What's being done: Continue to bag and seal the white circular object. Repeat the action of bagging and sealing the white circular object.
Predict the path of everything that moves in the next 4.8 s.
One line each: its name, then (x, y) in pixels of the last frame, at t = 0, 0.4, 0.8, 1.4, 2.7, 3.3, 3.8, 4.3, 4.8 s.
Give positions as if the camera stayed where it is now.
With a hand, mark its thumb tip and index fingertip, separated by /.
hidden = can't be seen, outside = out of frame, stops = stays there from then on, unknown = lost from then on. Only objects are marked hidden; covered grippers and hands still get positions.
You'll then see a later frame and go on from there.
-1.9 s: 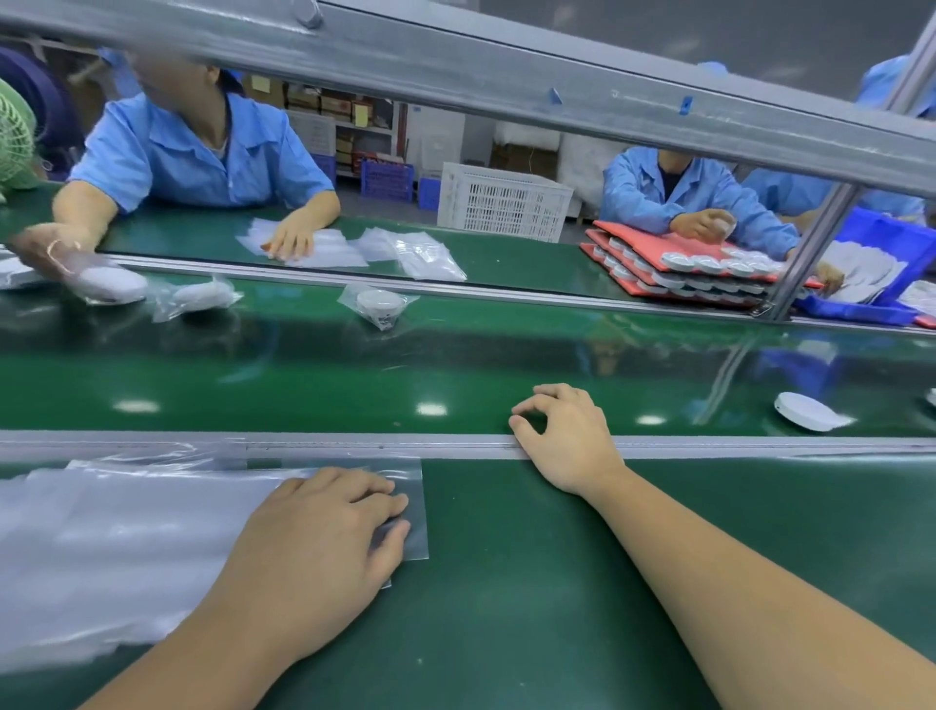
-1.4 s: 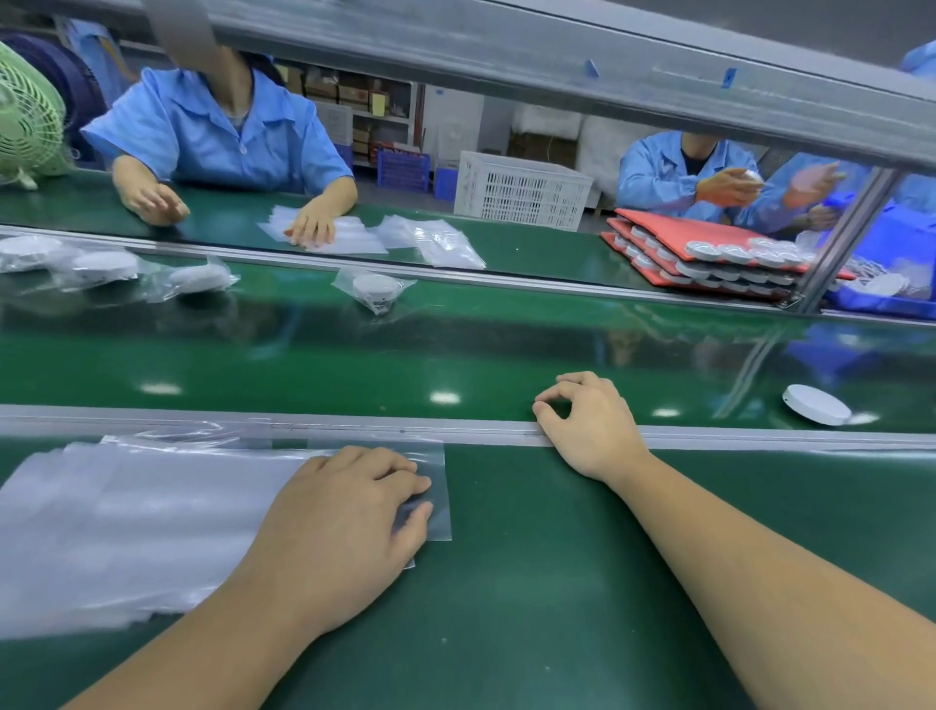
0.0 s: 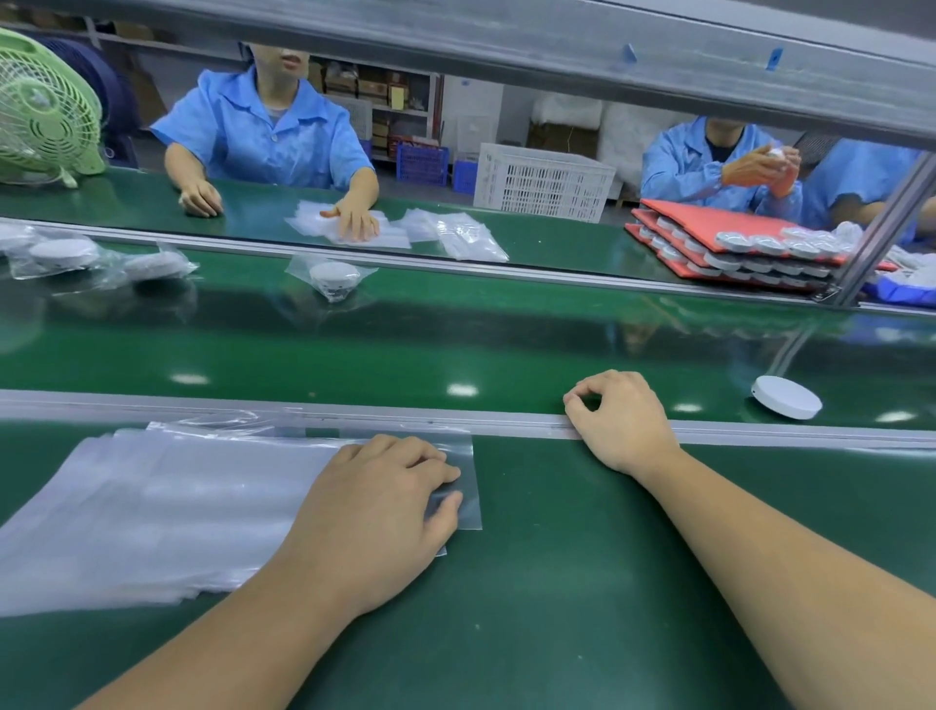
white round disc: (787, 397) (787, 397) (696, 409) (492, 436) (476, 285) (202, 211) stops
clear plastic bag: (443, 480) (443, 480) (441, 483) (438, 467) (476, 285) (209, 216) stops
left hand: (455, 487)/(459, 467) (458, 468)/(460, 459) (453, 488)/(452, 497) (441, 460)/(444, 473) (456, 500)/(443, 514) (454, 502)/(454, 494) (450, 503)/(450, 491) (460, 489)/(460, 453) (462, 491)/(459, 456)
right hand: (571, 396)/(567, 410) (575, 396)/(574, 416) (683, 382)/(714, 350) (517, 454)/(497, 449) (474, 318)/(472, 305) (487, 476)/(476, 429) (479, 478)/(475, 425) (479, 479)/(475, 429) (479, 479)/(477, 432)

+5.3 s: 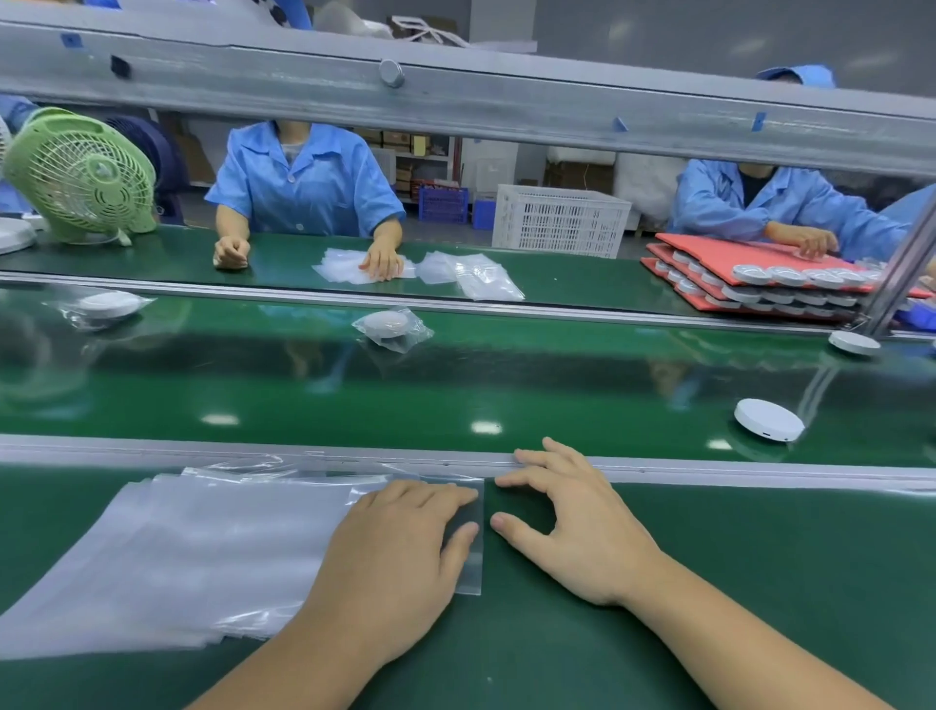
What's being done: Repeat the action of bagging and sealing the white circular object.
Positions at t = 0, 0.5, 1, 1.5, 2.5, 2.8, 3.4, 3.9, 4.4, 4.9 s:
white round disc: (768, 420) (768, 420) (768, 420) (665, 386) (444, 345) (438, 337) (430, 323) stops
clear plastic bag: (453, 534) (457, 534) (449, 540) (423, 503) (463, 384) (496, 321) (433, 329) stops
left hand: (471, 521)/(472, 489) (475, 527)/(481, 515) (447, 543)/(440, 559) (441, 500)/(441, 520) (457, 459)/(442, 404) (463, 497)/(441, 469) (444, 518)/(465, 485) (452, 516)/(459, 502) stops
right hand: (497, 518)/(494, 477) (500, 516)/(497, 481) (616, 416)/(610, 405) (678, 412)/(675, 394) (490, 390)/(491, 382) (516, 336)/(510, 339) (479, 500)/(470, 472) (475, 503)/(473, 471) (480, 500)/(479, 477) (485, 497)/(480, 478)

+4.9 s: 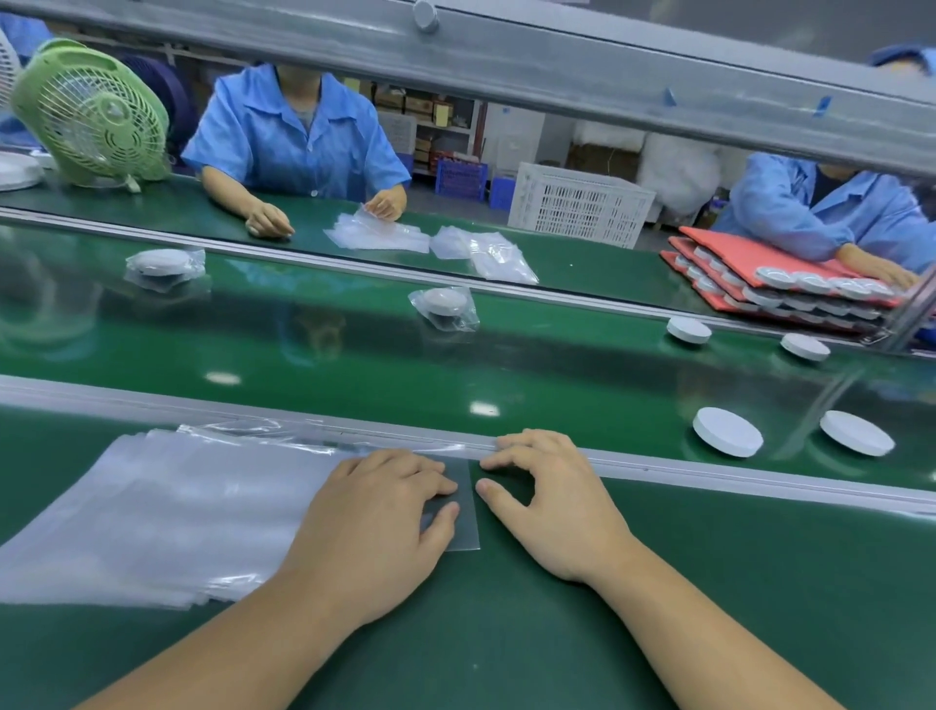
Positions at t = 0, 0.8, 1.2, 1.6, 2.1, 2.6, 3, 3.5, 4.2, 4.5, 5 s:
white round disc: (727, 432) (677, 417) (496, 465) (457, 471) (524, 322) (461, 302) stops
white round disc: (857, 432) (857, 432) (857, 432) (857, 432) (857, 432) (857, 432) (642, 376) (499, 454) (473, 480) (471, 486) (464, 485)
clear plastic bag: (449, 505) (448, 504) (444, 490) (463, 480) (528, 319) (468, 306) stops
clear plastic bag: hidden hidden hidden hidden hidden hidden (454, 505) (439, 512) (428, 494) (429, 497) (455, 481)
left hand: (455, 499)/(456, 479) (451, 504)/(448, 517) (448, 480)/(458, 486) (496, 502)/(499, 445) (467, 517)/(463, 512) (461, 537)/(478, 508) (451, 511)/(445, 519) (453, 510)/(452, 510) (444, 480)/(448, 491) (452, 479)/(458, 486) (478, 483)/(489, 468)
right hand: (485, 481)/(480, 461) (659, 427)/(668, 406) (511, 496)/(493, 479) (482, 506)/(481, 480) (553, 318)/(550, 315) (564, 357)/(575, 345) (682, 401)/(684, 383) (535, 496)/(517, 478) (505, 518)/(501, 516) (503, 519)/(495, 519) (488, 516)/(492, 485)

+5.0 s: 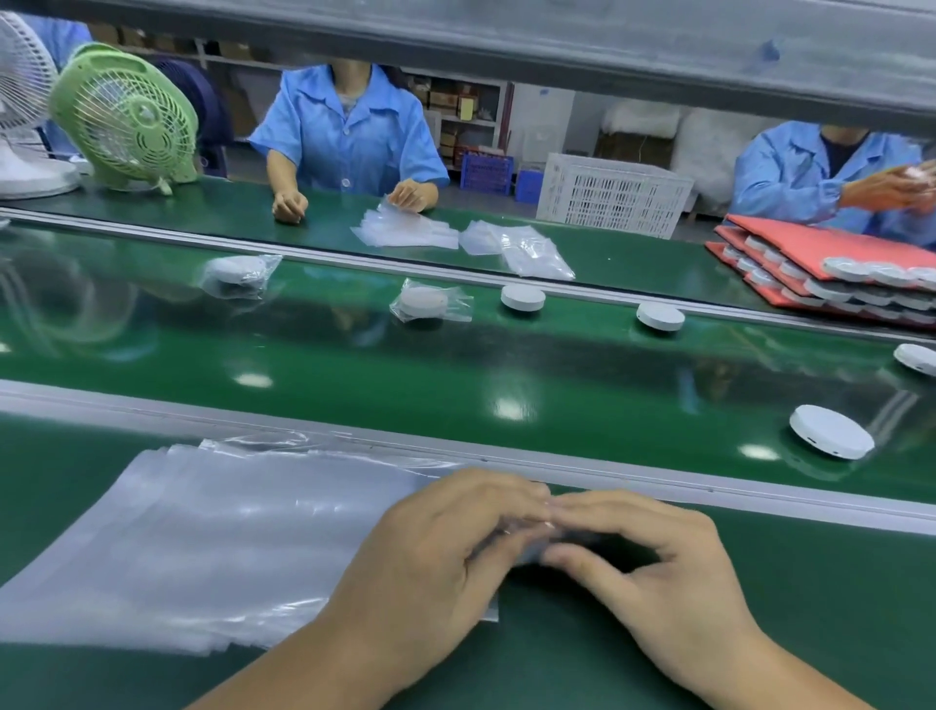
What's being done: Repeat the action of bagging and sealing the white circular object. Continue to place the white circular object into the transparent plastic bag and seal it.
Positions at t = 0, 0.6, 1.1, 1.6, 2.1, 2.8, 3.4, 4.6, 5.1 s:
white round disc: (529, 542) (512, 293) (496, 288) stops
white round disc: (831, 432) (831, 432) (831, 432) (664, 460) (560, 500) (566, 529) (520, 558) (513, 266) (513, 266)
white round disc: hidden hidden hidden (926, 445) (926, 445) (926, 445) (926, 445) (741, 423) (547, 503)
clear plastic bag: (519, 539) (521, 294) (496, 286) stops
clear plastic bag: hidden hidden (497, 527) (493, 530) (479, 530) (498, 543) (515, 546) (516, 263) (516, 263)
left hand: (531, 518)/(544, 499) (501, 578)/(485, 562) (519, 565)/(519, 564) (507, 531)/(507, 538) (493, 519)/(495, 526) (525, 530)/(528, 520) (517, 494)/(514, 472) (515, 600)/(516, 578) (508, 503)/(515, 501)
right hand: (541, 555)/(545, 517) (570, 275)/(560, 278) (642, 359)/(674, 346) (653, 444)/(610, 393) (579, 535)/(540, 534) (581, 533)/(541, 557) (547, 523)/(552, 509) (724, 425)/(722, 386) (565, 522)/(546, 525)

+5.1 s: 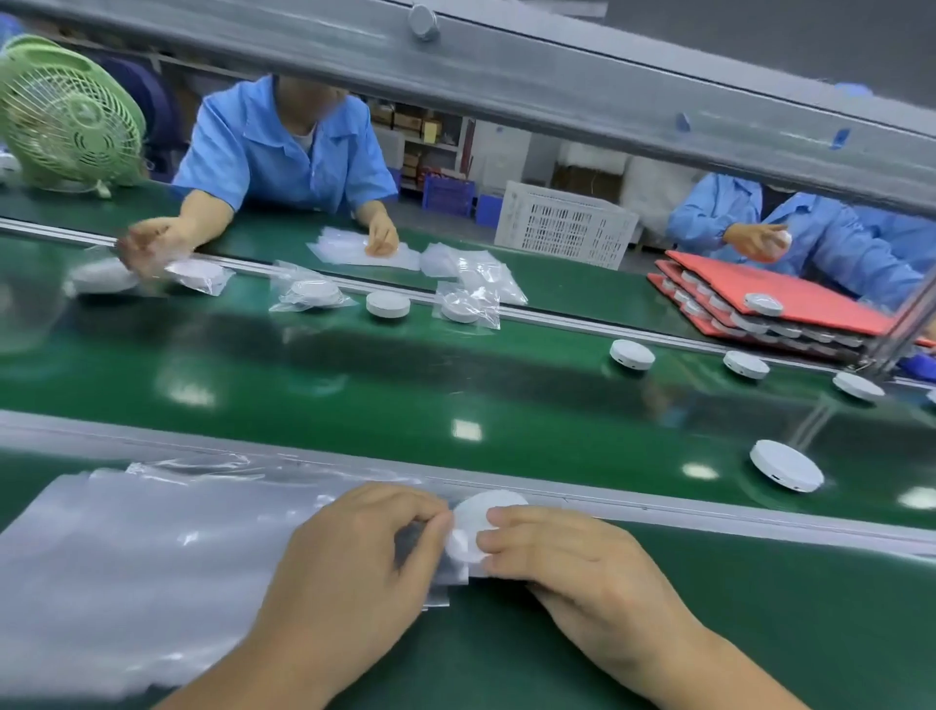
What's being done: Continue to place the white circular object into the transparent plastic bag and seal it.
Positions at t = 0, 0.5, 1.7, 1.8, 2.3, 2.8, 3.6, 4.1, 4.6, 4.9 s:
white round disc: (486, 526) (426, 546) (215, 324) stops
white round disc: (787, 466) (787, 466) (700, 455) (688, 457) (503, 571) (473, 481) (490, 353) stops
clear plastic bag: (436, 542) (426, 539) (215, 325) stops
clear plastic bag: hidden (439, 641) (483, 596) (484, 598) (472, 573) (472, 475) (490, 350) stops
left hand: (451, 526)/(459, 524) (456, 505)/(459, 477) (494, 626)/(487, 630) (483, 602)/(474, 618) (483, 559)/(491, 551) (475, 524)/(461, 467) (472, 586)/(477, 577) (461, 589)/(432, 572) (437, 548)/(413, 467) (360, 526)/(323, 436)
right hand: (507, 543)/(488, 547) (466, 556)/(472, 530) (686, 452)/(690, 453) (679, 475)/(681, 447) (516, 569)/(487, 555) (485, 451)/(483, 446) (460, 479)/(449, 463) (466, 542)/(455, 507) (450, 551)/(442, 513) (430, 578)/(401, 533)

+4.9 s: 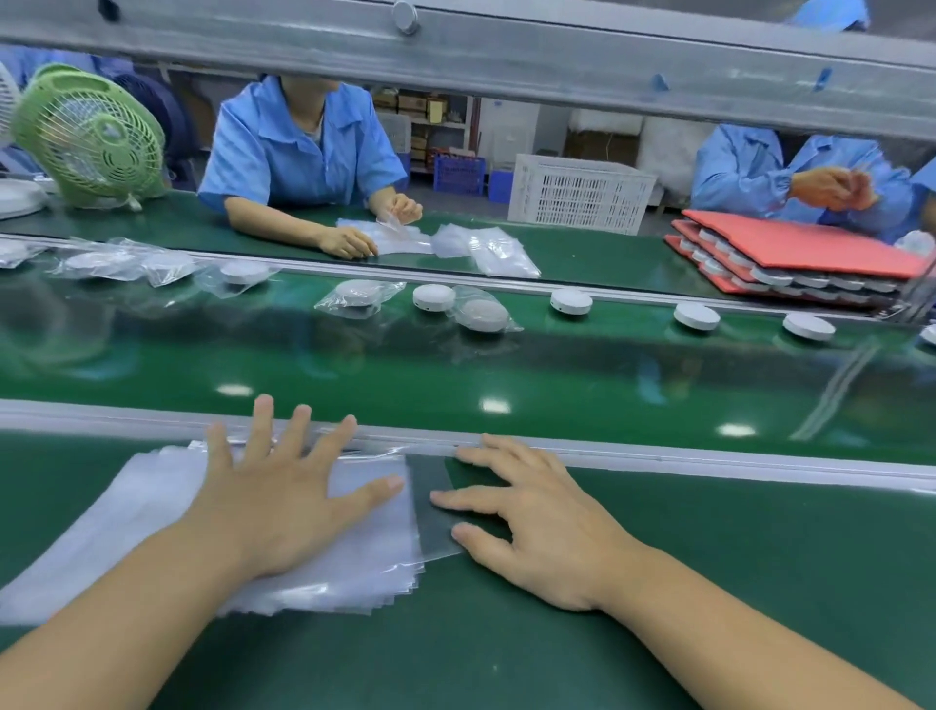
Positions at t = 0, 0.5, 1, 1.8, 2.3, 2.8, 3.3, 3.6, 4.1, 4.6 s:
clear plastic bag: hidden hidden hidden hidden hidden (459, 539) (440, 507) (455, 510) (474, 540) (480, 538)
stack of clear plastic bags: (234, 534) (269, 536) (270, 549) (246, 533) (257, 532) stops
left hand: (391, 481)/(353, 409) (263, 479)/(222, 414) (322, 522)/(270, 433) (456, 505)/(418, 501) (484, 517)/(476, 491) (441, 502)/(462, 474) (438, 495)/(428, 510) (452, 470)/(444, 480) (484, 526)/(479, 522) (500, 544)/(496, 544)
right hand: (456, 524)/(429, 488) (458, 516)/(432, 497) (383, 573)/(370, 512) (472, 451)/(455, 458) (537, 433)/(520, 429) (526, 431)/(510, 432) (514, 433)/(500, 436) (513, 427)/(505, 433) (534, 431)/(512, 432) (523, 432)/(504, 435)

